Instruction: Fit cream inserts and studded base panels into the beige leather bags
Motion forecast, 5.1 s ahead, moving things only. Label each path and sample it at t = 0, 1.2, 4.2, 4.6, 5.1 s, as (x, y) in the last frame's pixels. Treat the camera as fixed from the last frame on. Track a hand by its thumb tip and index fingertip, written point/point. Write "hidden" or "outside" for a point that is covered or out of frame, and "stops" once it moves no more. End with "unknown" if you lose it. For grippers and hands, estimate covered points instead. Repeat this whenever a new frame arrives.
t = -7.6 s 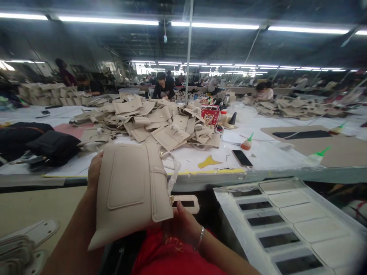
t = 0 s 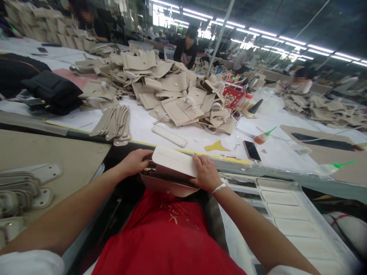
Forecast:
beige leather bag: (169, 182) (170, 178) (174, 172) stops
cream oblong insert: (174, 161) (172, 174) (174, 176) stops
left hand: (149, 161)/(153, 158) (174, 193)/(174, 182) (148, 160)/(144, 170) (147, 165)/(142, 171) (150, 163)/(144, 171)
right hand: (190, 178)/(192, 156) (195, 172)/(191, 168) unknown

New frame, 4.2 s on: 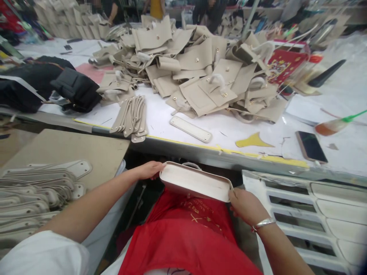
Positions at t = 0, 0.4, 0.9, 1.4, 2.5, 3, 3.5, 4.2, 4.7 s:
beige leather bag: (196, 179) (196, 180) (197, 180) (196, 180) (192, 180) (191, 179) (195, 180) (201, 185) (198, 186)
left hand: (166, 164)/(161, 174) (164, 170)/(159, 175) (167, 167)/(161, 176) (167, 169)/(161, 174) (214, 206)/(222, 191) (215, 214)/(225, 191) (167, 171)/(160, 170) (215, 177)/(216, 179) unknown

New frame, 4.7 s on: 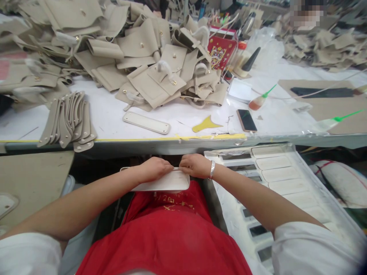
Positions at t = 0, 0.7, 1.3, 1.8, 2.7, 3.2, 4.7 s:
beige leather bag: (156, 179) (150, 177) (147, 177) (149, 172) stops
cream oblong insert: (157, 182) (150, 180) (147, 182) (149, 178) (152, 176) (153, 174) (150, 173)
right hand: (180, 169)/(182, 170) (161, 171)/(167, 166) (124, 173)/(130, 167) (163, 166)/(166, 164) (180, 185)/(179, 187) (179, 182)/(179, 193) (151, 180)/(147, 186)

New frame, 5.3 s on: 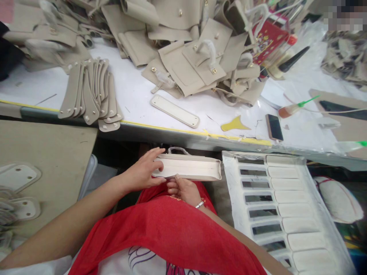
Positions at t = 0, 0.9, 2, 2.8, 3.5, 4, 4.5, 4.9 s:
beige leather bag: (186, 165) (186, 168) (184, 176) (202, 179) (201, 178) (199, 181) (194, 182) (196, 173)
cream oblong insert: (186, 168) (185, 171) (186, 176) (203, 179) (201, 176) (199, 179) (195, 181) (197, 172)
yellow Y-shaped tool: (235, 125) (235, 125) (245, 127) (240, 162) (218, 170) (221, 172) (217, 169) (233, 161)
left hand: (162, 178)/(160, 173) (156, 177)/(156, 177) (194, 183)/(200, 165) (237, 164)/(231, 169) (224, 162)/(221, 165) (221, 165)/(216, 171) (214, 170)/(206, 171) (219, 191)/(215, 163)
right hand: (177, 175)/(172, 180) (158, 173)/(153, 182) (242, 131)/(251, 127) (253, 176)/(249, 157) (220, 157)/(219, 164) (218, 161)/(218, 165) (209, 165)/(209, 166) (234, 152)/(237, 158)

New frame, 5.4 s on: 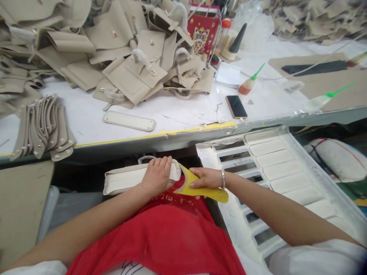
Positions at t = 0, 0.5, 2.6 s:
yellow Y-shaped tool: (197, 186) (185, 181) hidden
left hand: (174, 179)/(171, 157) (165, 175)/(171, 156) (173, 178)/(170, 164)
right hand: (190, 188)/(189, 181) (179, 179)/(178, 177) unknown

